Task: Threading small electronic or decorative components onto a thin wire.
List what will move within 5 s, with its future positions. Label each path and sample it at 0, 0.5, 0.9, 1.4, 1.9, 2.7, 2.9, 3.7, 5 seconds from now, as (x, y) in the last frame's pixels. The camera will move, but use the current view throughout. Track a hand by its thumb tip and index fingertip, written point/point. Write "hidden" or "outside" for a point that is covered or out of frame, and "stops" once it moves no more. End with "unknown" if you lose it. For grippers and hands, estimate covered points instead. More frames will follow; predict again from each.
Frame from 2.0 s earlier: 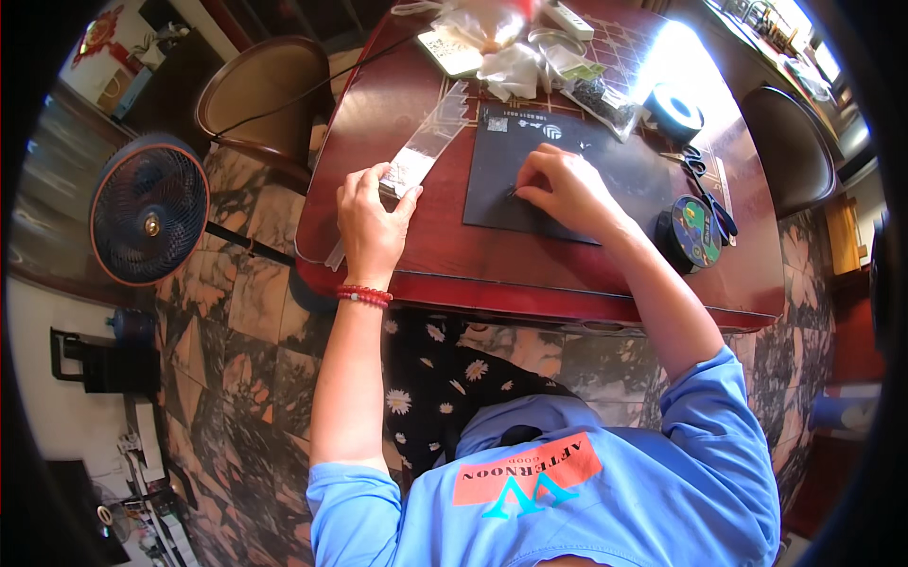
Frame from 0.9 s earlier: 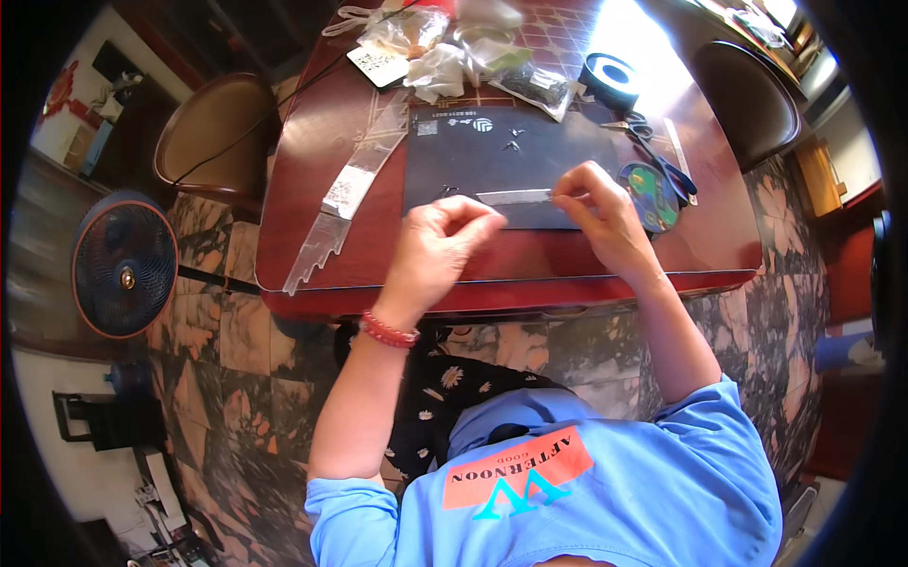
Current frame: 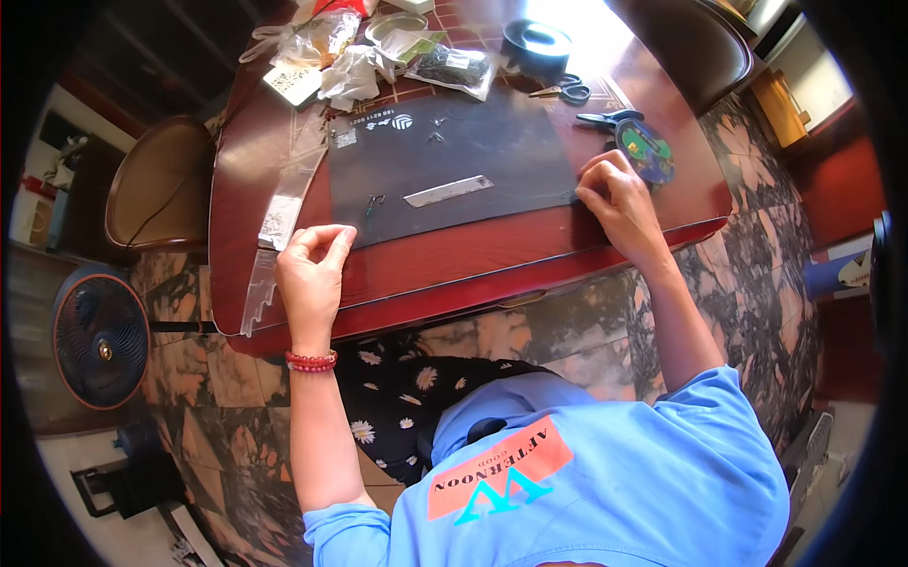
left hand: (343, 225)/(340, 225) (355, 232)/(351, 232) (363, 235)/(358, 236) (360, 236)/(354, 235) (350, 238)/(346, 236) (326, 262)/(324, 251) (367, 269)/(362, 256) (400, 276)/(378, 247) (432, 287)/(387, 248)
right hand: (576, 184)/(585, 184) (591, 191)/(599, 189) (595, 192)/(601, 189) (597, 192)/(601, 189) (601, 190)/(606, 186) (606, 180)/(608, 174) (570, 192)/(572, 187) (518, 225)/(516, 209) (594, 192)/(593, 183)

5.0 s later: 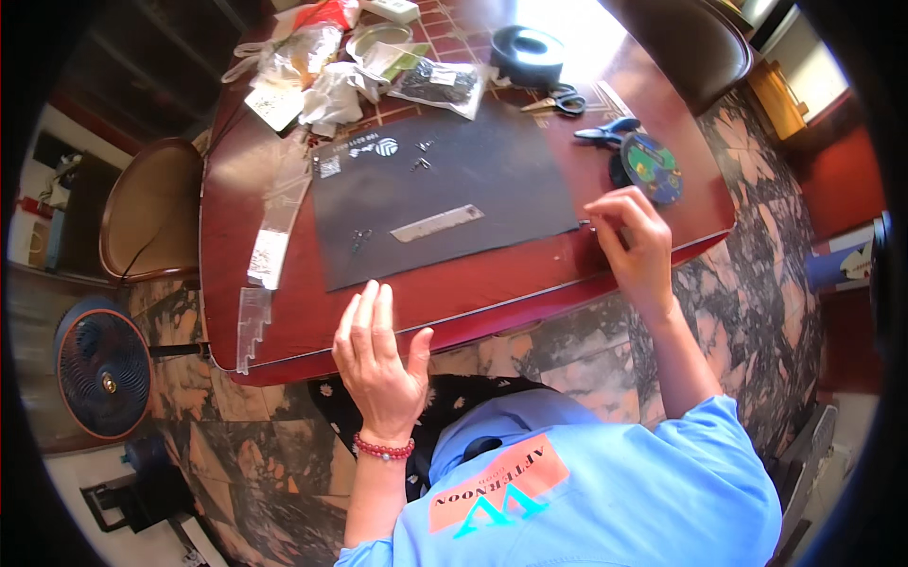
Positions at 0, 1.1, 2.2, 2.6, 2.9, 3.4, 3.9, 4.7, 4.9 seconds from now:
thin dark wire: (475, 254) (549, 229) (474, 250) (472, 249) (467, 249) (458, 250) (441, 255) (450, 248) (450, 248)
left hand: (425, 321)/(378, 283) (513, 262)/(500, 226) (357, 264)/(354, 259) (346, 267)/(344, 262) (338, 268)/(336, 263) (336, 272)/(329, 269) (298, 279)/(294, 272) (354, 298)/(330, 278) (349, 297)/(325, 277)

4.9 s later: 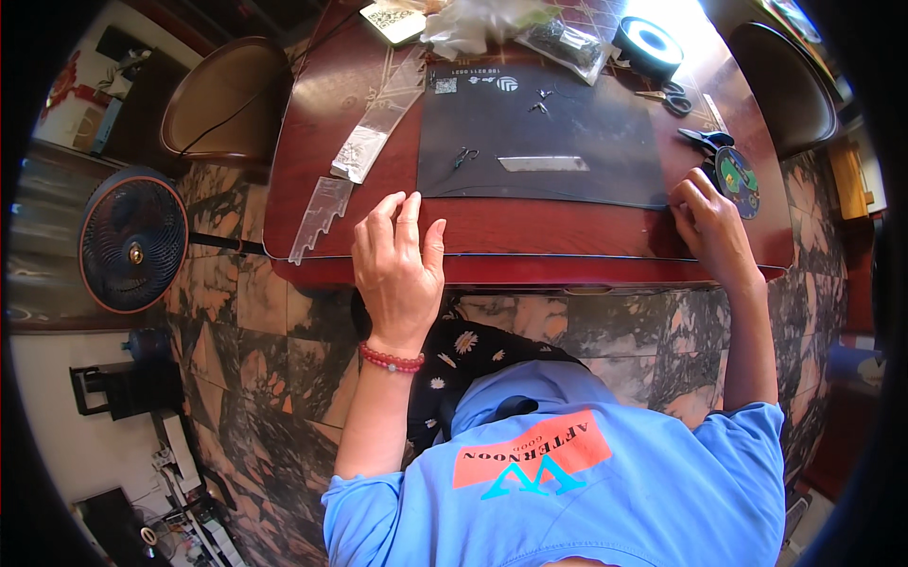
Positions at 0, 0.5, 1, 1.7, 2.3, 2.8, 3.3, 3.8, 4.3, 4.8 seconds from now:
long clear stepped plastic template with white wrap: (380, 119) (380, 119) (380, 119) (380, 119) (380, 119) (380, 119) (380, 119) (380, 118) (372, 113) (331, 106)
left hand: (431, 215)/(413, 187) (504, 229)/(482, 179) (495, 233)/(465, 187) (482, 233)/(458, 187) unknown
right hand: (675, 202)/(678, 196) (673, 203)/(677, 196) (673, 203)/(678, 197) (668, 206)/(674, 196) (670, 207)/(673, 197) (673, 207)/(675, 200) (663, 227)/(664, 217) (559, 343)/(552, 330) (546, 351)/(542, 343) (545, 349)/(540, 343)

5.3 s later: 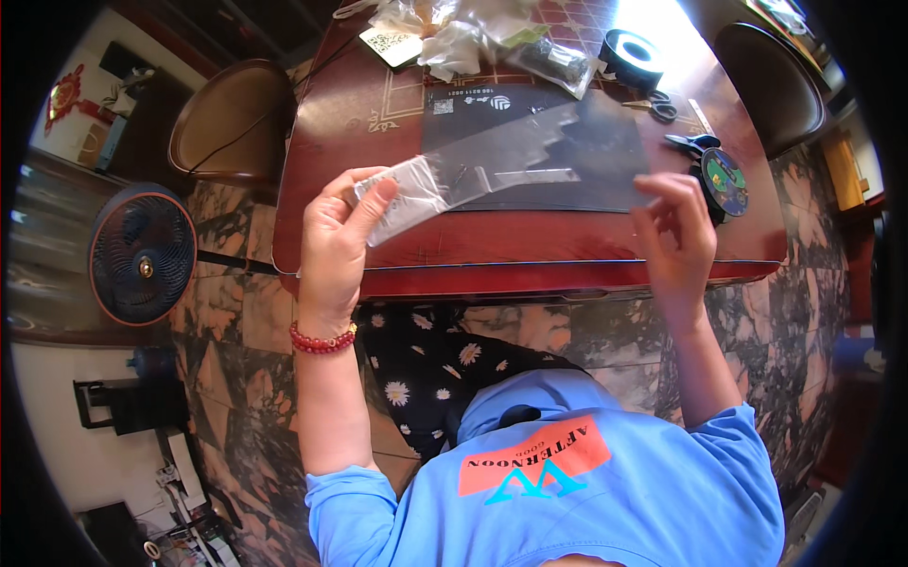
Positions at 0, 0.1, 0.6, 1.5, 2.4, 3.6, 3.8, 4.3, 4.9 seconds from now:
long clear stepped plastic template with white wrap: (482, 163) (484, 189) (519, 354) (569, 267) (527, 282) (467, 241) (467, 241) (475, 241) (477, 240)
left hand: (379, 176)/(389, 168) (395, 185)/(405, 176) (492, 290)/(482, 297) (474, 308)/(473, 291) (408, 268)/(416, 260) (392, 267)/(368, 241) (393, 266)/(373, 241) (401, 268)/(380, 244) (404, 264)/(384, 241)
right hand: (628, 206)/(633, 184) (629, 192)/(636, 163) (523, 352)/(521, 316) (612, 261)/(585, 266) (600, 282)/(595, 272) (534, 264)/(535, 214) (535, 265)/(537, 218) (545, 264)/(547, 217) (546, 263)/(547, 220)

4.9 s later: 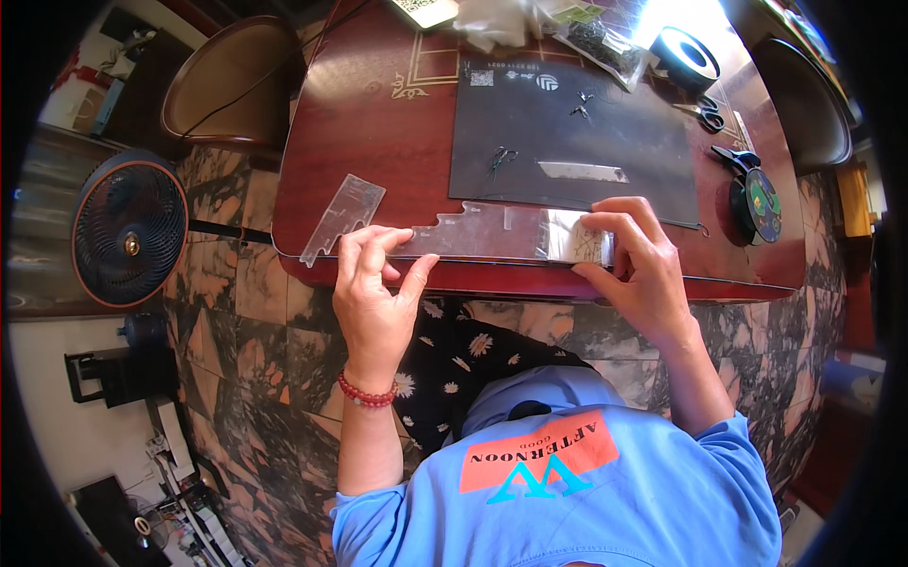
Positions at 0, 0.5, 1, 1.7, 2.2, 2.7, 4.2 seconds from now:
long clear stepped plastic template with white wrap: (511, 234) (511, 233) (512, 233) (510, 238) (506, 266) (538, 245) (615, 246)
left hand: (424, 252)/(404, 225) (424, 252)/(404, 226) (426, 251)/(404, 226) (426, 255)/(402, 219) (417, 272)/(395, 256) (531, 302)/(523, 276) (364, 208)/(323, 175)
right hand: (579, 265)/(587, 220) (579, 263)/(587, 221) (580, 263)/(592, 220) (583, 262)/(587, 212) (591, 264)/(597, 245) (533, 334)/(542, 320) (716, 211)/(701, 196)

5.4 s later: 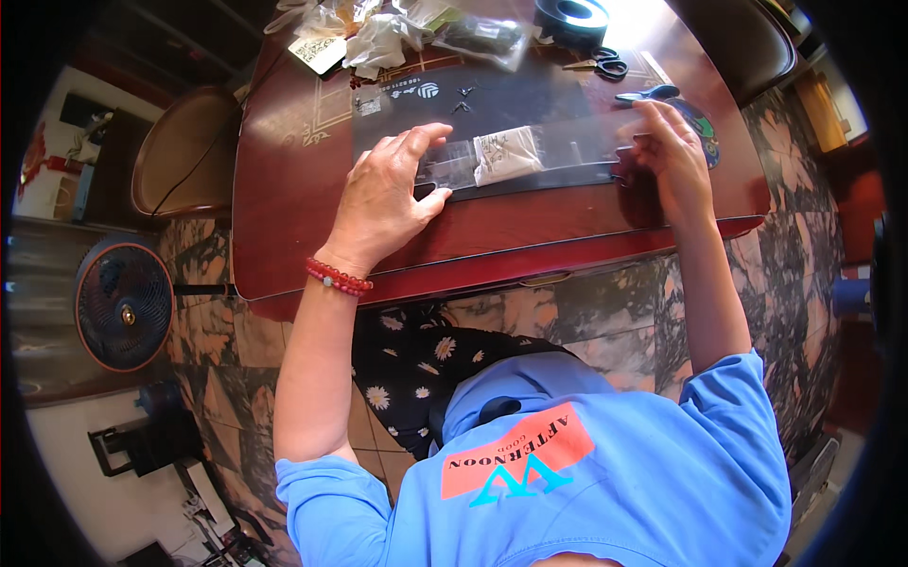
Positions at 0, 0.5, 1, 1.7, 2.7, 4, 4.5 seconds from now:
left hand: (434, 184)/(442, 124) (435, 183)/(442, 130) (432, 182)/(439, 131) (429, 184)/(437, 132) (431, 185)/(435, 136) (302, 178)/(309, 166) (300, 178)/(307, 163)
right hand: (642, 101)/(630, 98) (638, 102)/(627, 99) (633, 113)/(630, 116) (625, 131)/(627, 126) (623, 138)/(626, 129) (633, 138)/(636, 125) (632, 140)/(635, 126)

